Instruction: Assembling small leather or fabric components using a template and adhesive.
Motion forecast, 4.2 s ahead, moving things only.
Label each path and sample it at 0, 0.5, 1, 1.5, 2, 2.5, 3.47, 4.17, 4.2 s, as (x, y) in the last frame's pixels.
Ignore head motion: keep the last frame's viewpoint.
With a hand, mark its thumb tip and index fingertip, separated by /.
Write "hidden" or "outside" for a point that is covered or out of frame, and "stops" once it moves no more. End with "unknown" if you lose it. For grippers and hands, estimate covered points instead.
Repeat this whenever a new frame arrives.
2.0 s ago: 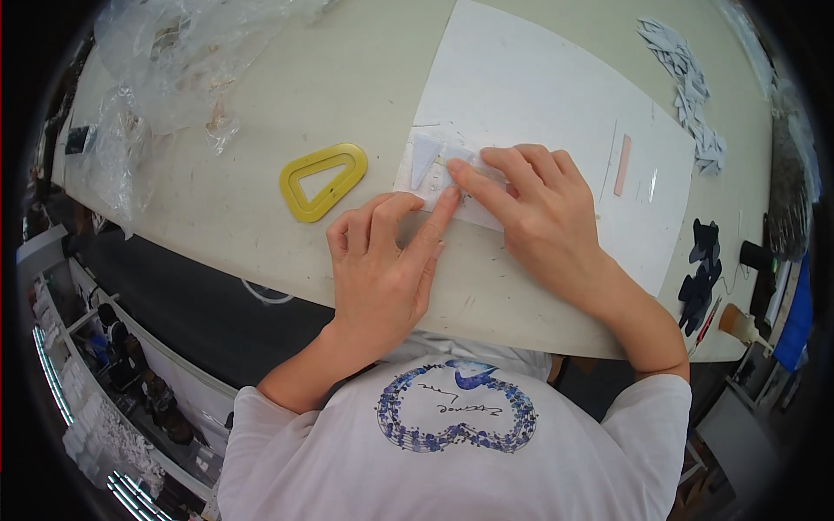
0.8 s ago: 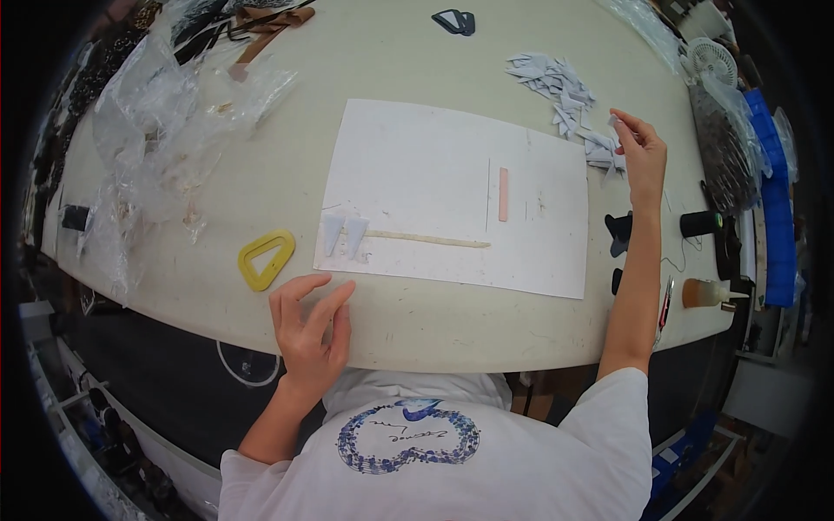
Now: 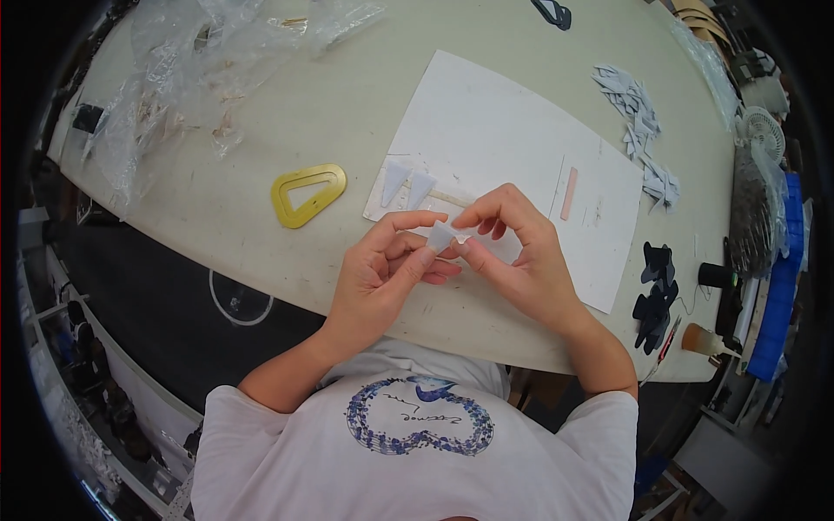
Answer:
pale blue fabric triangle: (440, 237) (444, 201) (445, 198) (445, 198) (448, 195) (435, 201) stops
pale blue fabric triangle: hidden hidden hidden hidden hidden hidden (506, 228) (455, 225) (455, 224)
left hand: (430, 250)/(442, 214) (413, 280)/(428, 235) (413, 274)/(438, 225) (414, 272)/(439, 225) (414, 270)/(439, 225) (400, 264)/(420, 220) (474, 261)/(486, 254) (426, 275)/(437, 257) (421, 274)/(435, 253)
right hand: (467, 238)/(470, 220) (462, 198)/(473, 201) (460, 196)/(470, 199) (461, 197)/(474, 198) (489, 221)/(457, 195) (532, 186)/(514, 152) (513, 241)/(506, 230) (479, 231)/(475, 206) (477, 231)/(474, 205)

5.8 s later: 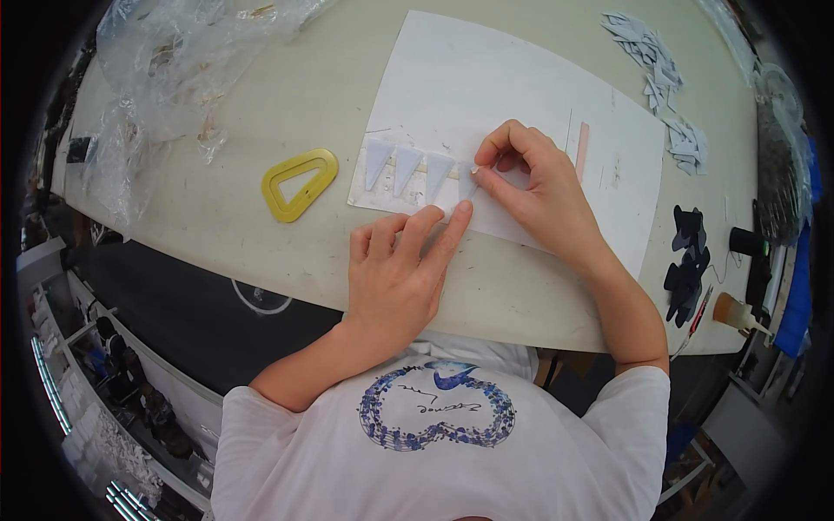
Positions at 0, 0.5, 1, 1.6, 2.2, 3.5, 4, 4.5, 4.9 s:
pale blue fabric triangle: hidden hidden hidden hidden (479, 214) (504, 191) stops
left hand: (430, 256)/(467, 209) (425, 259)/(462, 209) (424, 260)/(454, 217) (415, 259)/(440, 226) (478, 244)/(485, 225) (448, 273)/(484, 224) (454, 269)/(489, 219) stops
right hand: (482, 176)/(489, 169) (510, 207)/(482, 181) (505, 195)/(477, 173) (674, 121)/(673, 112) (489, 240)/(487, 225) (503, 173)/(512, 171) (502, 168)/(508, 169) (500, 169)/(508, 170) (521, 181)/(515, 174)

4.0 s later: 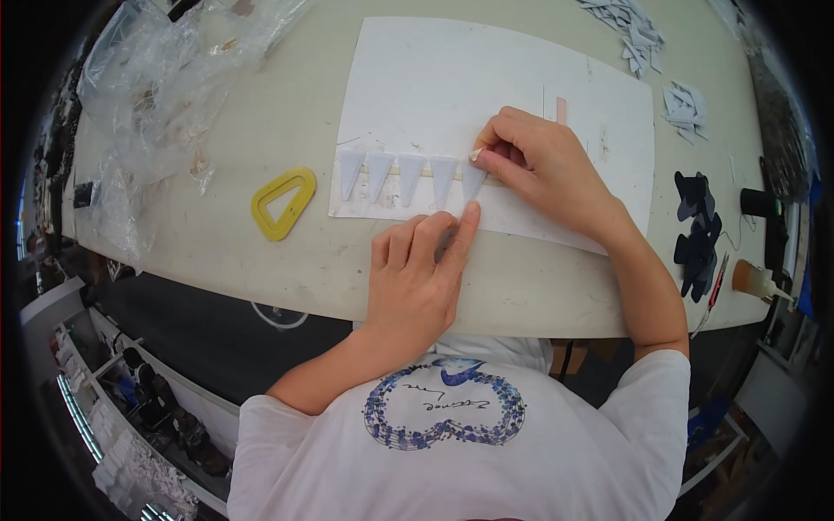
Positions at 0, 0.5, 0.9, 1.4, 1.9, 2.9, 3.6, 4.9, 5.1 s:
pale blue fabric triangle: hidden hidden hidden hidden hidden hidden (556, 116) (511, 199) (505, 185)
left hand: (448, 265)/(474, 210) (446, 264)/(469, 208) (449, 264)/(469, 208) (459, 272)/(497, 226) outside unknown
right hand: (481, 157)/(489, 157) (479, 158)/(489, 157) (502, 167)/(495, 161) (520, 196)/(485, 178) (617, 108)/(601, 77) (693, 97)/(687, 74) (573, 134)/(557, 117) (519, 182)/(521, 183) (513, 171)/(518, 170)

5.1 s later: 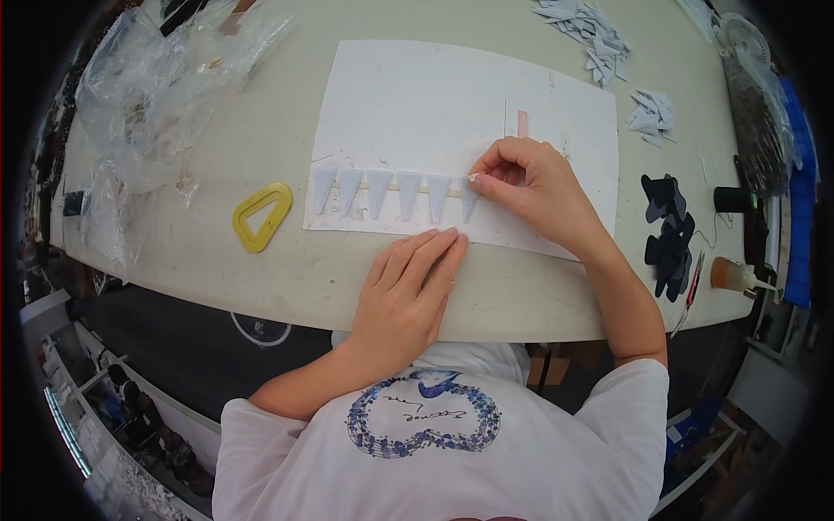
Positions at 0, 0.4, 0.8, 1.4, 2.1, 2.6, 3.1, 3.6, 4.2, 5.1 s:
pale blue fabric triangle: (469, 197) (463, 198) (465, 195) (463, 192) (465, 195) (465, 195) (463, 193) (425, 188) stops
white template sheet with adhesive strip: (467, 134) (467, 134) (467, 134) (467, 134) (467, 134) (467, 134) (467, 134) (467, 134) (481, 145) (452, 146)
left hand: (438, 287)/(463, 240) (438, 281)/(465, 227) (445, 279)/(466, 222) (443, 280)/(464, 223) (437, 279)/(462, 224) (439, 279)/(464, 224) (440, 275)/(462, 219) (436, 276)/(461, 223) (444, 252)/(457, 188) (444, 286)/(463, 238)
right hand: (476, 183)/(481, 182) (470, 181)/(474, 180) (474, 180)/(476, 177) (505, 208)/(477, 190) (489, 199)/(477, 181) (487, 193)/(476, 180) (508, 214)/(475, 193) (510, 209)/(471, 190) (645, 129)/(640, 106) (649, 113)/(648, 104)

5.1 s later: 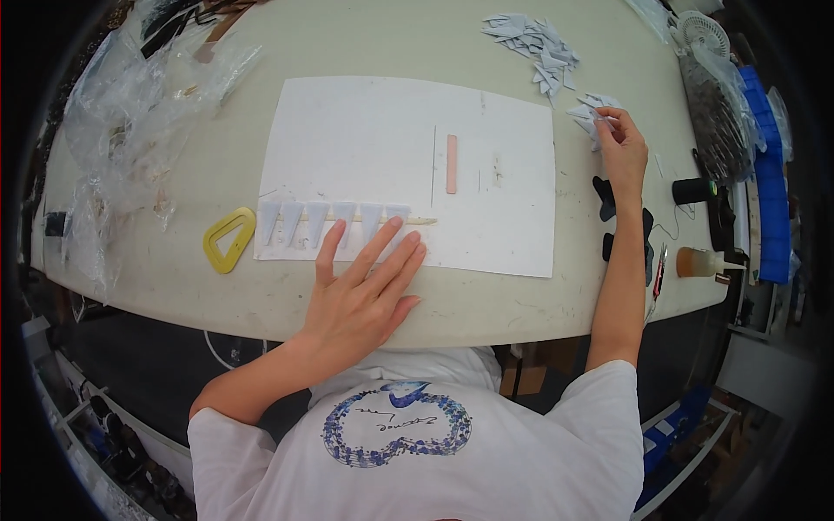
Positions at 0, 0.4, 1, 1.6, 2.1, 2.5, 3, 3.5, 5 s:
pale blue fabric triangle: (601, 120) (566, 99) (428, 225) (413, 209) (410, 209) (411, 207) (411, 207) (413, 206) (410, 201)
white template sheet with adhesive strip: (408, 167) (394, 152) stops
left hand: (407, 299)/(421, 252) (389, 271)/(404, 226) (412, 262)/(425, 259) (385, 295)/(405, 245) (401, 288)/(413, 237) (399, 287)/(411, 235) (400, 287)/(412, 232) (398, 287)/(411, 232) (386, 252)/(403, 206)
right hand: (600, 120)/(599, 111) (568, 112)/(560, 90) (434, 212)/(433, 217) (417, 197)/(427, 199) (418, 197)/(430, 200) (430, 197)/(426, 191) (441, 209)/(425, 197) (439, 208)/(423, 191) (455, 218)/(426, 191)

